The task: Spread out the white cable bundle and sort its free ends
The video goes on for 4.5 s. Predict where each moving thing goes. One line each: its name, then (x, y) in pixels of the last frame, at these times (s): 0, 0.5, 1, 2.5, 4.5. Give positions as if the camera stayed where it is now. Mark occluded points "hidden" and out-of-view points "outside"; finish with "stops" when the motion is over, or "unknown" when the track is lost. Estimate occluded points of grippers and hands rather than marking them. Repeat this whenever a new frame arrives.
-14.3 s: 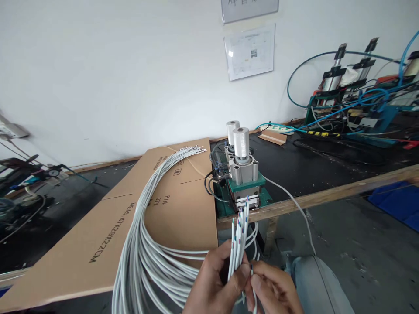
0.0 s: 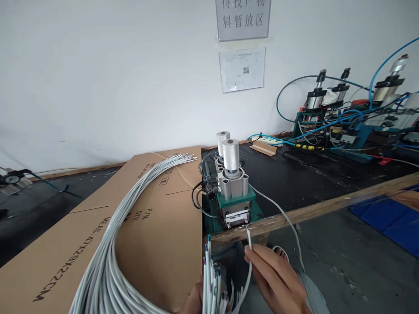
white cable bundle: (105, 270) (100, 290) (94, 313) outside outside

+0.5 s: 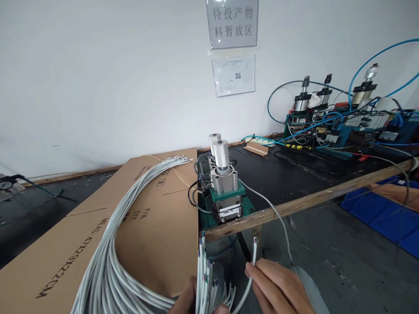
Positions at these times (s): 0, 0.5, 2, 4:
white cable bundle: (106, 275) (102, 294) outside (100, 294)

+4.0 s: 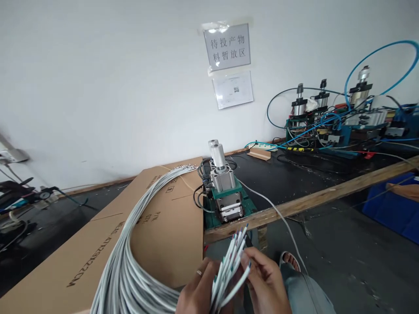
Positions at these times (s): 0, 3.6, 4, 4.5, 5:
white cable bundle: (121, 270) (129, 274) (131, 294) (135, 299) (140, 288)

